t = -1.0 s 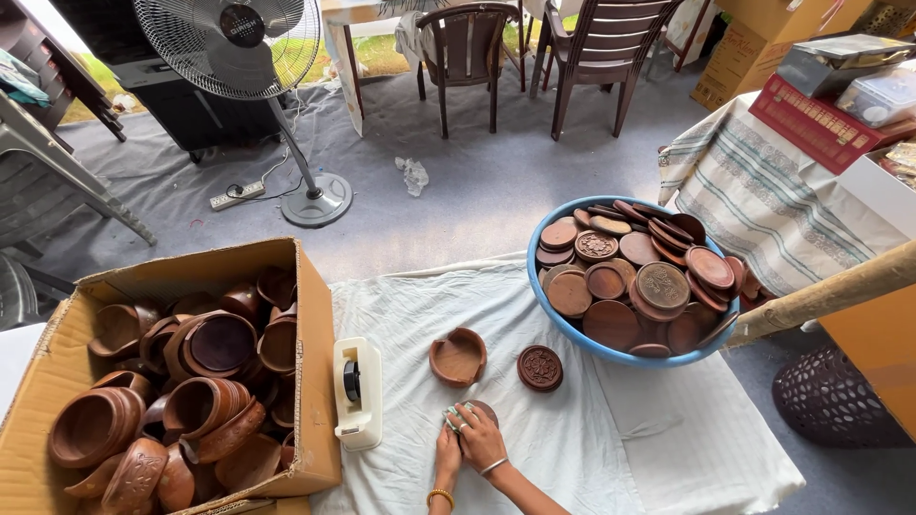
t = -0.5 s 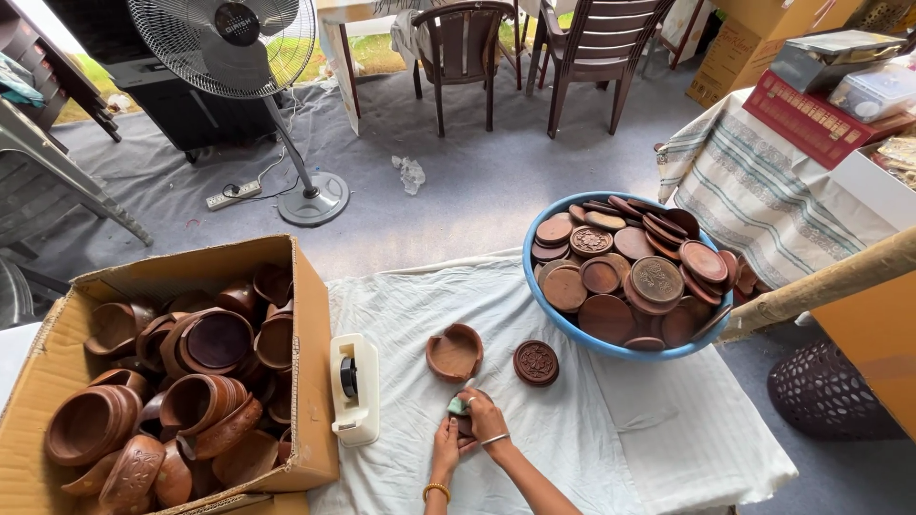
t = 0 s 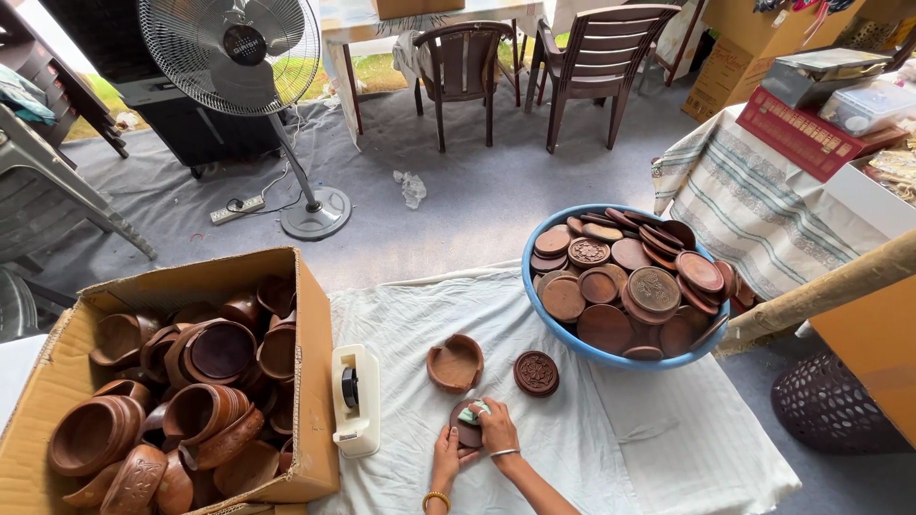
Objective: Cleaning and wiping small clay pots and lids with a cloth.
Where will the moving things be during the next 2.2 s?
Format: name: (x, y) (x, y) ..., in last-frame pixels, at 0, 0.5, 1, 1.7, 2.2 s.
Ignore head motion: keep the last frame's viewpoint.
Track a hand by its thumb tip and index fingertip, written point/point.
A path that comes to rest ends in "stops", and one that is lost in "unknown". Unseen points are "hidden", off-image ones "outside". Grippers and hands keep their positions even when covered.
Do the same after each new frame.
small green cloth: (471, 413) (482, 410) (478, 419) (483, 403) (489, 406)
left hand: (454, 424)/(463, 419) (456, 421)/(466, 419) (462, 424)/(468, 418) (468, 425)/(470, 417) (481, 440)/(465, 407)
right hand: (480, 422)/(470, 406) (484, 415)/(482, 392) (480, 428)/(469, 412) (489, 410)/(484, 398) (490, 412)/(489, 400)

